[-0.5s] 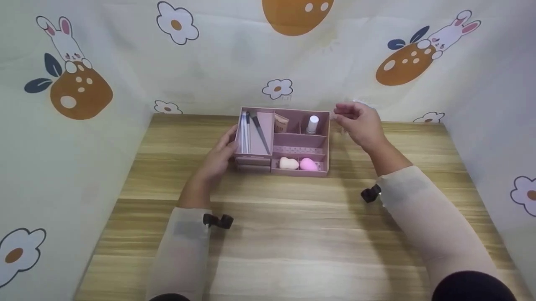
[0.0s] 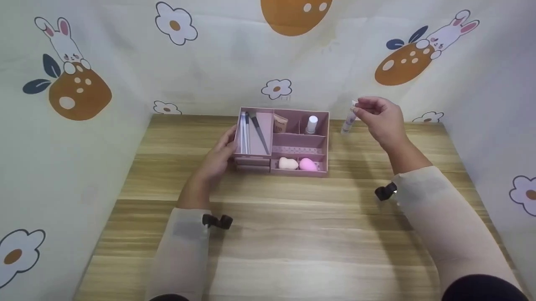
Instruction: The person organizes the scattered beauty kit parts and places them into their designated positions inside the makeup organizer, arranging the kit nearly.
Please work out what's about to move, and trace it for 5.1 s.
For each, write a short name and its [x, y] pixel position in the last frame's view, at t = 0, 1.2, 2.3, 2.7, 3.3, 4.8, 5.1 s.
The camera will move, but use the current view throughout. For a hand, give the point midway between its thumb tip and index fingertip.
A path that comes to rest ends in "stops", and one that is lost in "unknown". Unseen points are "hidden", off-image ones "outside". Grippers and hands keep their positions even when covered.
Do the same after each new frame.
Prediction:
white cosmetic tube: [350, 118] [351, 116] [352, 115] [348, 110] [330, 109] [298, 113] [298, 117]
right hand: [352, 108] [357, 106] [358, 102] [354, 96] [336, 92] [302, 99] [301, 105]

